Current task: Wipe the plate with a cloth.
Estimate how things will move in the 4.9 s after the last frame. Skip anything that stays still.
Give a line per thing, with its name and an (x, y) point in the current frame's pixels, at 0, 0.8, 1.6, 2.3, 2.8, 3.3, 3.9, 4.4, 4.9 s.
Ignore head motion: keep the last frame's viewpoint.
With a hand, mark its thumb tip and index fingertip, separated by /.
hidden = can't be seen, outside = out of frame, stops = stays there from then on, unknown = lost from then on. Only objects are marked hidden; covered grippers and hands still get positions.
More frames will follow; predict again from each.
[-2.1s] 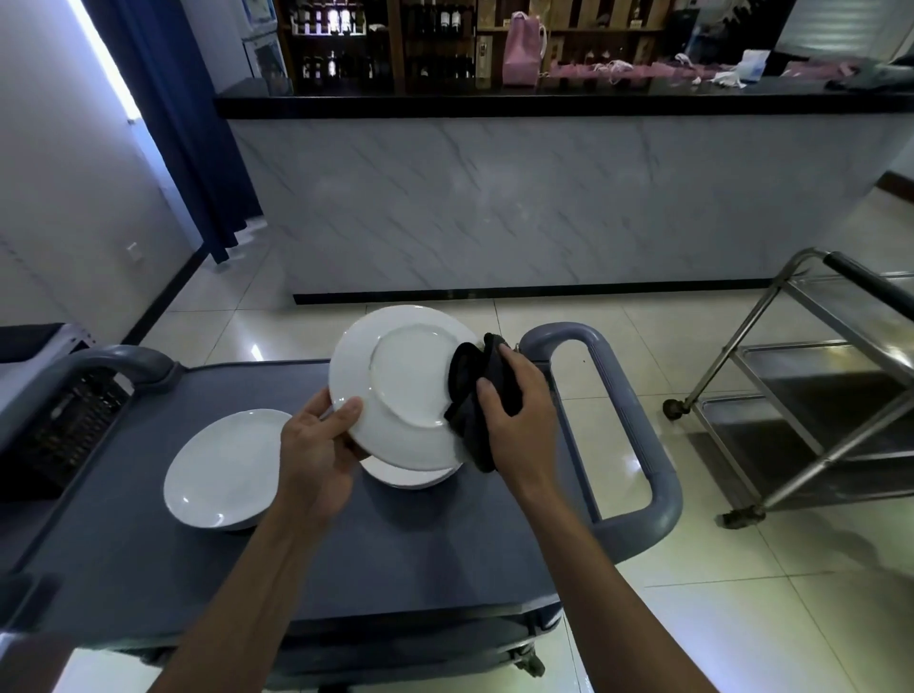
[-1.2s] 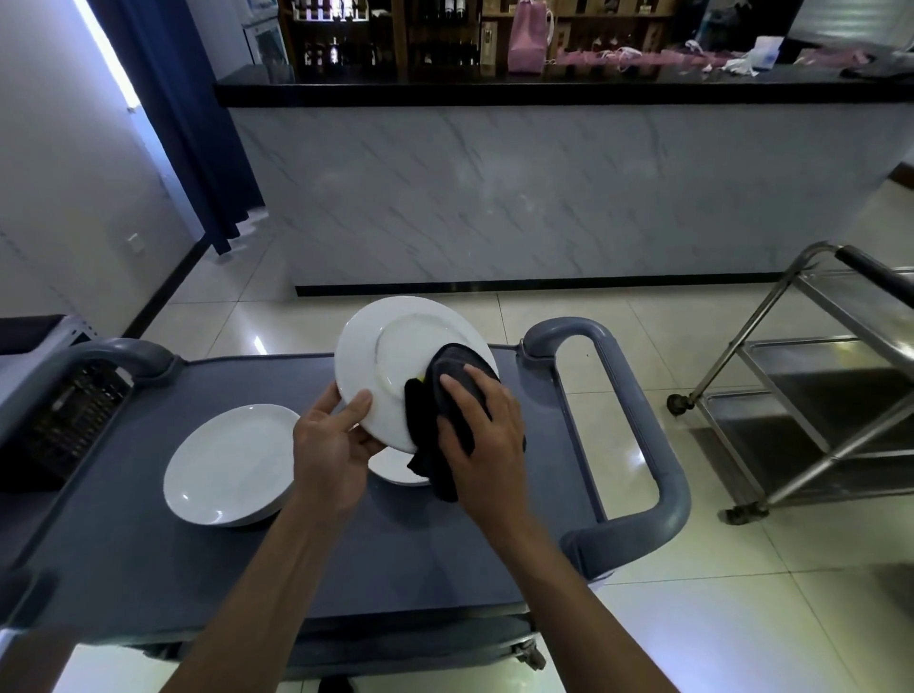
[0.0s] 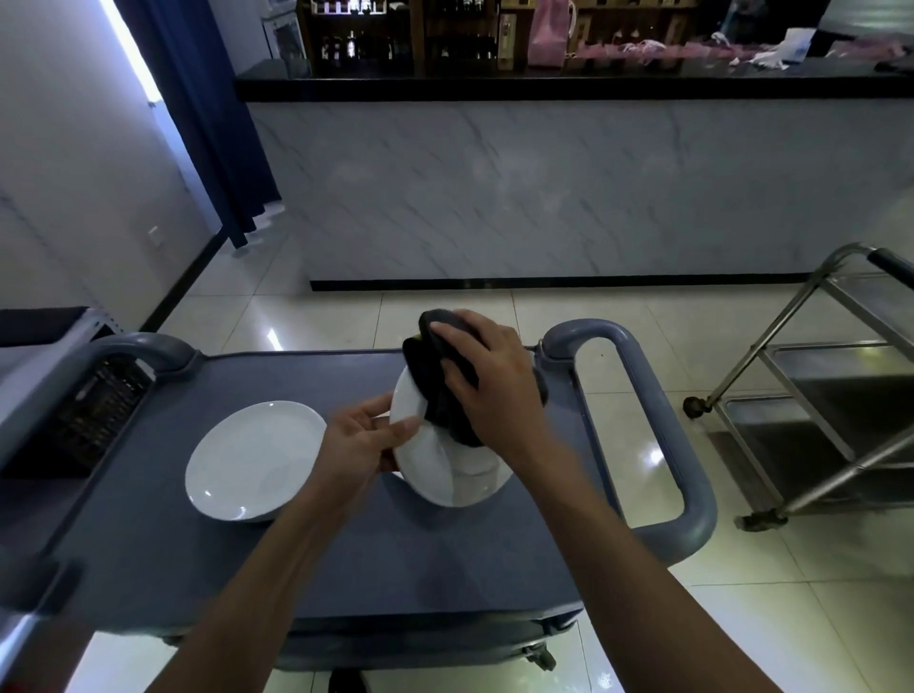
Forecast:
dark cloth with yellow patch: (448, 374) (484, 427) (502, 454) (495, 481) (488, 484) (406, 460) (264, 448) (239, 456) (248, 455)
white round plate: (454, 426) (433, 393) (420, 421) (425, 436) stops
left hand: (416, 420)/(422, 392) (402, 411)/(410, 407) (393, 473)/(415, 451) (413, 510)/(430, 489) (438, 496)/(433, 474) (340, 480)/(342, 464) (195, 474)/(189, 463) (209, 479)/(189, 478) (203, 479)/(201, 478)
right hand: (449, 360)/(441, 326) (499, 414)/(484, 379) (521, 441)/(507, 409) (514, 467)/(497, 438) (505, 469)/(490, 440) (423, 444)/(404, 419) (279, 429)/(257, 411) (240, 443)/(223, 423) (245, 470)/(236, 442)

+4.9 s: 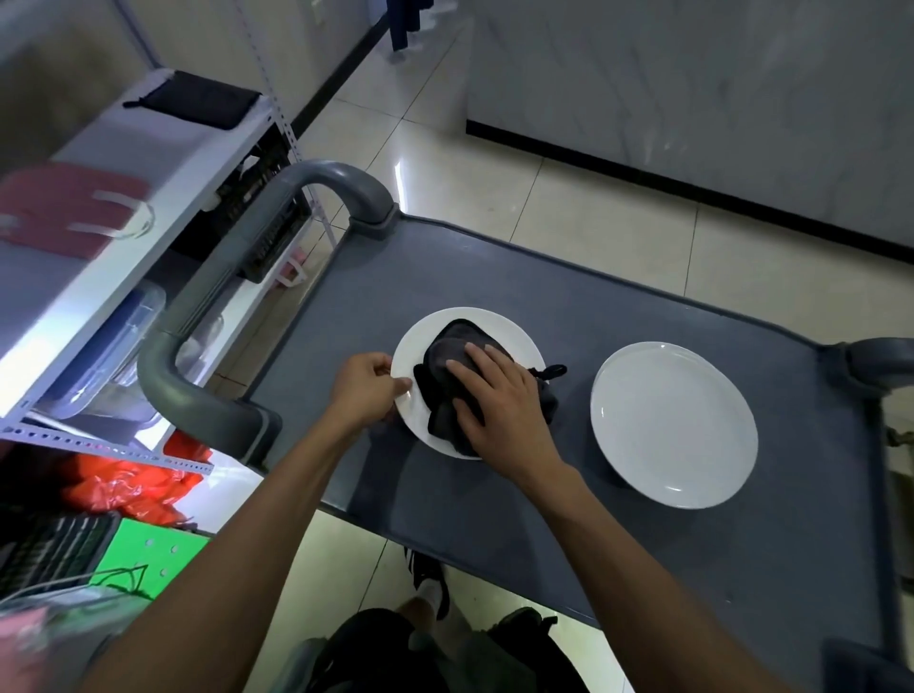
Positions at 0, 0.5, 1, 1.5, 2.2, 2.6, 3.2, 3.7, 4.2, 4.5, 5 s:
dark cloth with yellow patch: (466, 383) (471, 374) (554, 336) (747, 314) outside outside (900, 377) outside outside outside (902, 321)
white round plate: (468, 381) (471, 378) (563, 351) (727, 380) (863, 296) (909, 273) (911, 275) (906, 302) (880, 364) (878, 373) (868, 383)
left hand: (404, 383)/(404, 383) (413, 380)/(429, 355) (500, 358)/(525, 330) (653, 374)/(685, 341) (789, 336)/(818, 296) (830, 319)/(870, 273) (830, 322)/(859, 282) (811, 348)/(850, 306) (800, 385)/(829, 335) (793, 388)/(832, 339) (782, 390)/(815, 354)
right hand: (461, 401)/(455, 362) (468, 399)/(468, 351) (548, 354)/(543, 314) (742, 321)/(756, 266) outside (889, 354)/outside (867, 406)/(909, 345) outside outside (885, 338)/(908, 271) (836, 337)/(894, 270)

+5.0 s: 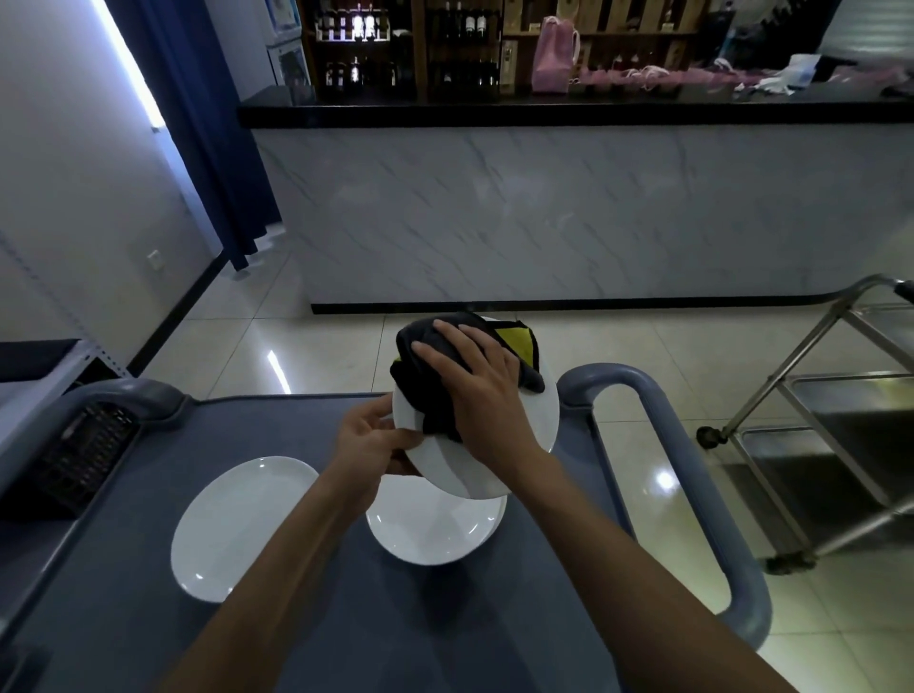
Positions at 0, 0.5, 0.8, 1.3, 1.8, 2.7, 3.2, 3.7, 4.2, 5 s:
dark cloth with yellow patch: (454, 366) (484, 361) (482, 390) (464, 402) (470, 350) (405, 374) (392, 382) (386, 393) (372, 392) (382, 456)
white round plate: (476, 409) (451, 387) (443, 362) (436, 361) (426, 381) (375, 419) (363, 424) (350, 418) (324, 403) (345, 415)
left hand: (417, 434)/(425, 402) (404, 431)/(407, 392) (404, 413)/(401, 372) (395, 408)/(394, 374) (373, 410)/(381, 374) (332, 417)/(348, 385) (313, 419)/(336, 379) (317, 408)/(321, 386) (289, 398)/(309, 451) (303, 413)/(318, 413)
right hand: (435, 388)/(424, 341) (496, 366)/(487, 331) (486, 405)/(481, 369) (463, 423)/(456, 382) (480, 361)/(474, 324) (418, 370)/(418, 323) (404, 379)/(402, 326) (411, 388)/(402, 347) (405, 382)/(386, 353) (393, 457)/(376, 424)

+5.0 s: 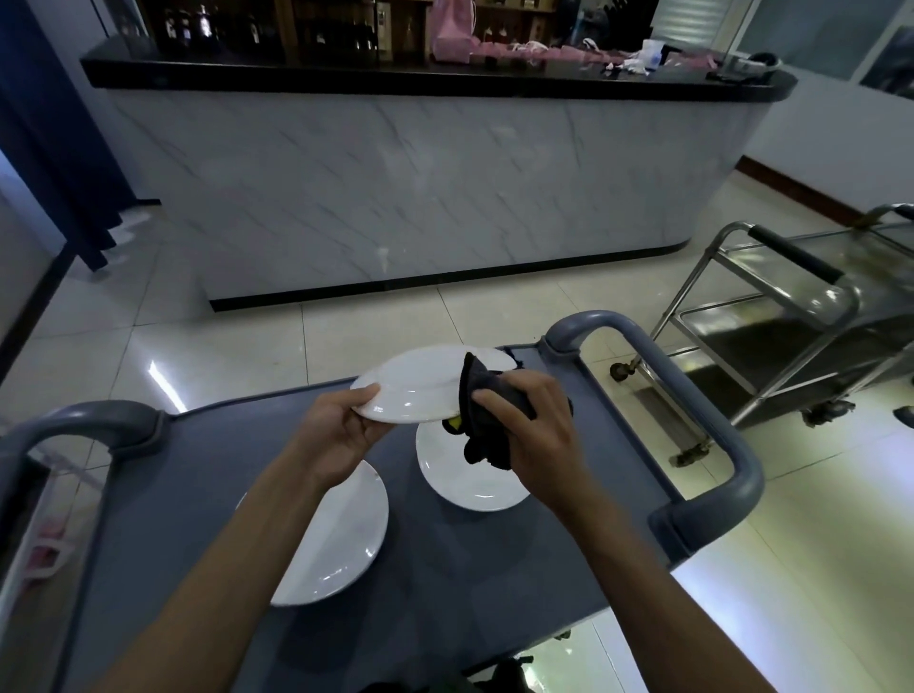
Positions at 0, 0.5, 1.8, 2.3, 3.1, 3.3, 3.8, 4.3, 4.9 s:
dark cloth with yellow patch: (488, 412) (457, 413) (462, 394) (461, 353) (509, 327) (523, 329) (531, 361) (549, 358) (553, 304)
white round plate: (433, 383) (422, 376) (449, 384) (473, 403) (483, 361) (480, 348) (499, 330) (509, 332) (523, 337)
left hand: (379, 391)/(393, 389) (390, 391)/(390, 370) (413, 395)/(419, 370) (442, 387)/(447, 368) (436, 367)/(438, 343) (439, 361)/(435, 335) (472, 348)/(461, 327) (481, 353)/(466, 334) (485, 361)/(484, 333)
right hand: (491, 412)/(484, 382) (475, 406)/(460, 362) (459, 386)/(458, 344) (451, 359)/(434, 326) (508, 292)/(508, 268) (528, 300)/(529, 273) (529, 345)/(519, 318) (554, 350)/(547, 319) (559, 280)/(547, 255)

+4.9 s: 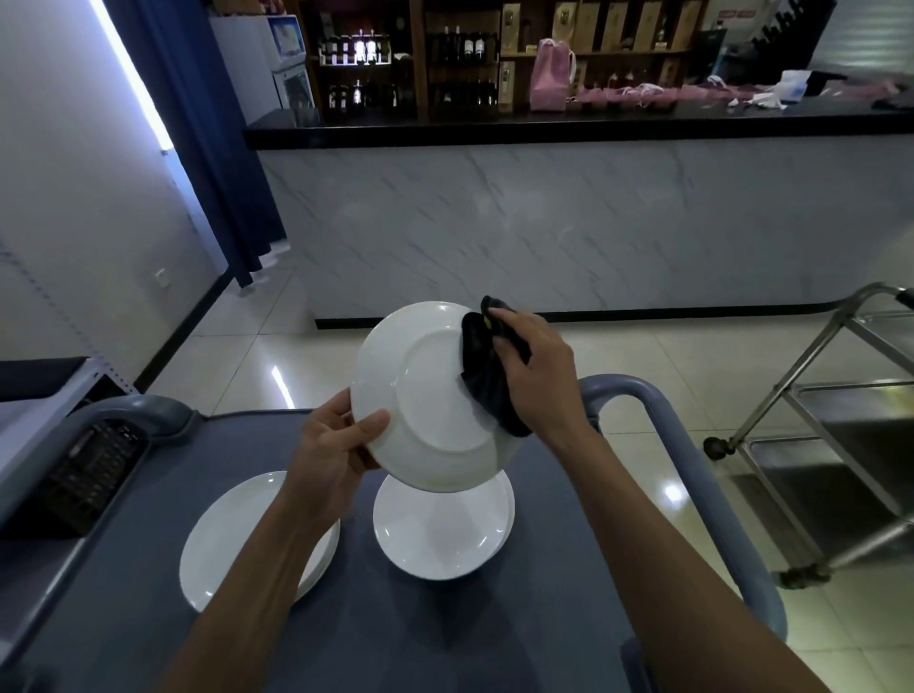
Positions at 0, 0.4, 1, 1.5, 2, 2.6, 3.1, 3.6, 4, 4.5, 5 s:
dark cloth with yellow patch: (493, 364) (439, 367) (453, 359) (477, 380) (457, 422) (466, 465) (514, 453) (512, 493) (507, 507) (500, 523) (487, 522)
white round plate: (436, 396) (443, 430) (450, 425) (440, 421) (417, 394) (416, 404) (444, 429) (423, 472) (425, 494) (430, 502) (430, 502)
left hand: (383, 416)/(392, 387) (401, 429)/(409, 402) (407, 430)/(415, 404) (385, 428)/(398, 406) (382, 412)/(381, 387) (385, 420)/(383, 402) (407, 462)/(415, 455) (401, 511)/(419, 506) (410, 548)/(423, 538) (426, 565)/(432, 554) (427, 568)/(433, 557)
right hand: (500, 339)/(493, 312) (436, 341)/(424, 317) (453, 324)/(449, 303) (474, 359)/(490, 321) (447, 419)/(473, 370) (472, 472)/(464, 421) (522, 459)/(520, 407) (521, 497)/(515, 447) (513, 510)/(505, 462) (505, 527)/(495, 480) (493, 525)/(482, 480)

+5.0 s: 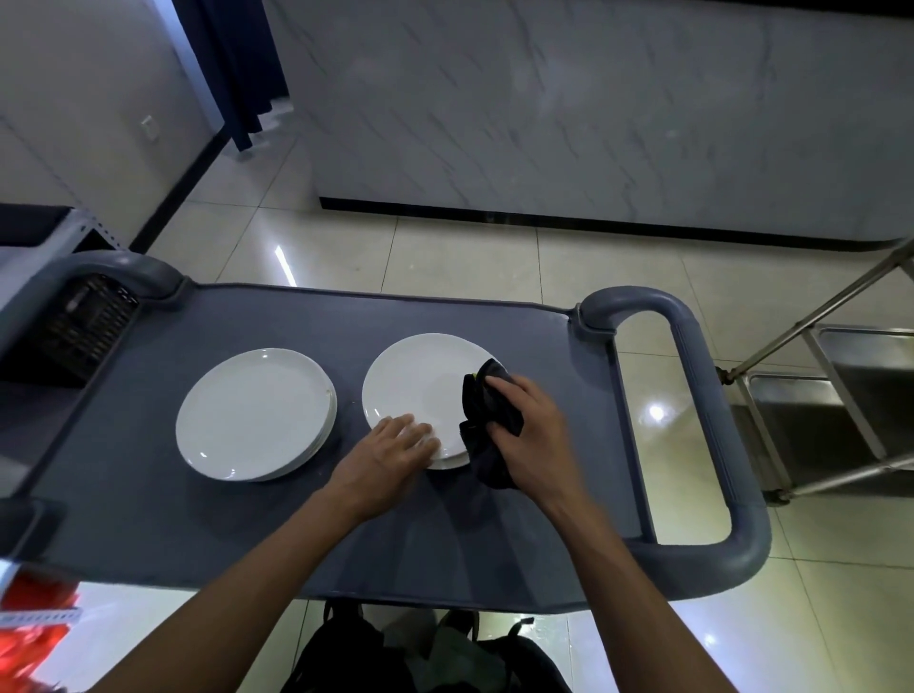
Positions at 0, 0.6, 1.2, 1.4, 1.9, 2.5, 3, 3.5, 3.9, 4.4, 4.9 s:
dark cloth with yellow patch: (488, 421) (393, 406) (247, 391) (226, 387) (232, 399) (240, 400) (219, 406) (252, 330) (331, 284) (324, 300) (381, 282)
white round plate: (254, 413) (254, 413) (254, 413) (254, 413) (259, 412) (255, 413) (244, 413) (266, 381) (296, 314) (342, 254) (345, 243)
left hand: (421, 456)/(429, 447) (328, 434)/(325, 437) (187, 423)/(176, 417) (196, 426)/(186, 421) (197, 427)/(185, 423) (194, 429)/(194, 419) (185, 441)/(207, 413) (200, 407)/(217, 377) (237, 355)/(247, 329) (289, 302)/(296, 268) (294, 293)/(301, 256)
right hand: (494, 426)/(488, 380) (398, 411)/(389, 366) (257, 395)/(238, 356) (234, 394)/(218, 356) (228, 426)/(220, 384) (237, 430)/(233, 382) (220, 433)/(209, 386) (257, 358)/(227, 313) (345, 324)/(326, 270) (320, 348)/(306, 291) (386, 324)/(379, 268)

